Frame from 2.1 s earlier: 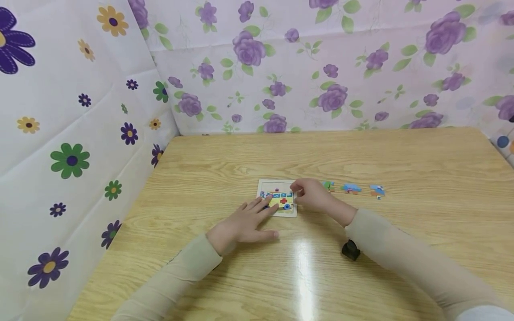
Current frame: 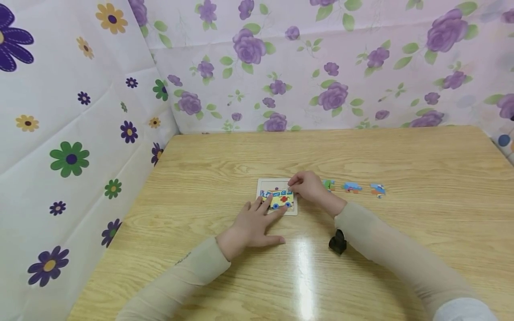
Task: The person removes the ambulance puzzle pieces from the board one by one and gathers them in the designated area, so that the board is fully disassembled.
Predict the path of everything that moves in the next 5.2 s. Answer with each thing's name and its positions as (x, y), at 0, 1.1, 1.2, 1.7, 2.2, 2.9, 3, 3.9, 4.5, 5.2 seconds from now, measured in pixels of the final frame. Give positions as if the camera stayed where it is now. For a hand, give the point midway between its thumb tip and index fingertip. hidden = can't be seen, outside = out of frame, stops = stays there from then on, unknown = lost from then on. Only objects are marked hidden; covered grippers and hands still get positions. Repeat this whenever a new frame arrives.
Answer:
puzzle piece with two windows and red cross: (287, 194) (301, 194) (304, 195) (313, 195) (326, 198) (348, 204) (351, 203) (383, 210) stops
right hand: (285, 187) (300, 186) (303, 187) (312, 188) (326, 191) (349, 195) (352, 195) (380, 199) (380, 201) (377, 205)

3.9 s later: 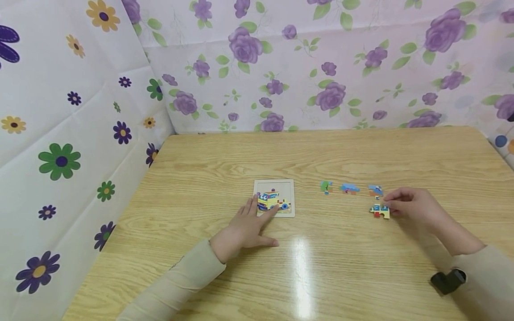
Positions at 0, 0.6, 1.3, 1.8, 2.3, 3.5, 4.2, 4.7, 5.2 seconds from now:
right hand: (378, 201) (377, 202) (374, 206) (375, 205) (365, 191) (305, 183) (282, 188) (274, 191) (272, 189)

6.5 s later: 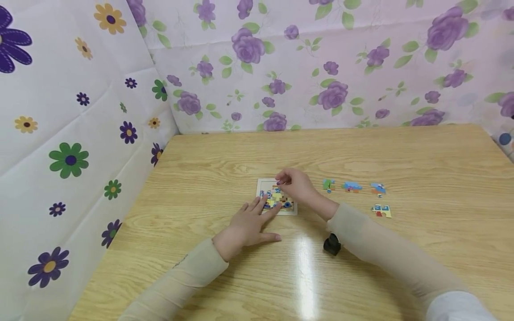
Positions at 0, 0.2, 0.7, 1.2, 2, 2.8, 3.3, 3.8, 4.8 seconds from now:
yellow puzzle piece with red siren: (277, 194) (280, 193) (295, 192) (320, 193) (352, 201) (355, 205) stops
right hand: (274, 182) (277, 182) (292, 183) (316, 184) (346, 191) (348, 196) (347, 197) (347, 200) (335, 192)

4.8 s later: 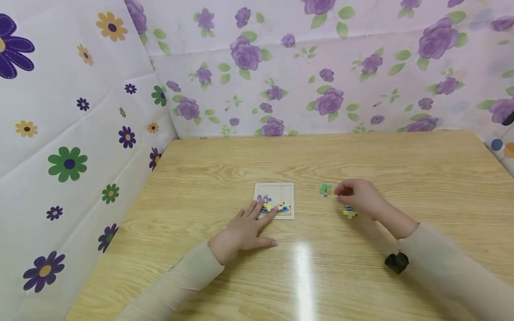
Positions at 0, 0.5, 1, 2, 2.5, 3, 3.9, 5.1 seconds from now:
puzzle piece with blue windshield eyes: (263, 199) (263, 199) (263, 199) (263, 199) (264, 198) (264, 199) (274, 193) (317, 199)
right hand: (331, 196) (301, 193) (276, 195) (265, 194) (263, 191) (263, 191) (273, 184) (315, 191)

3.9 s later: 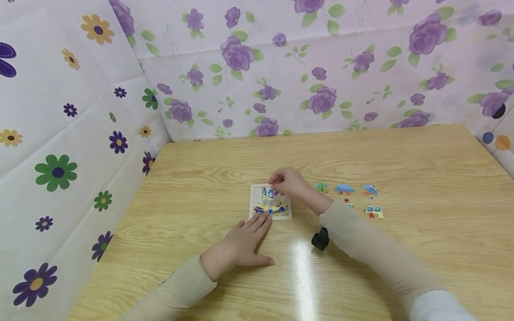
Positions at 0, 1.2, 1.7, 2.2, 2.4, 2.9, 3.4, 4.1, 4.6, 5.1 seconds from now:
puzzle piece with blue windshield eyes: (269, 193) (313, 199) (325, 207) stops
right hand: (268, 185) (311, 191) (321, 197) (323, 200) (323, 198) (308, 193) (286, 198) (278, 202) stops

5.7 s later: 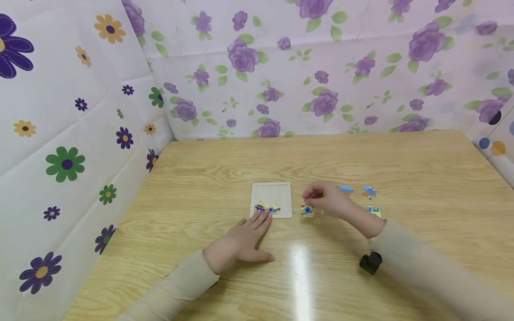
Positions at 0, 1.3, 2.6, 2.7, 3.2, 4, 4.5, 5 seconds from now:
corner puzzle piece with rear wheel: (308, 210) (370, 227) (381, 237) stops
right hand: (301, 199) (360, 214) (371, 224) (372, 223) (356, 211) (296, 205) (277, 205) (271, 206)

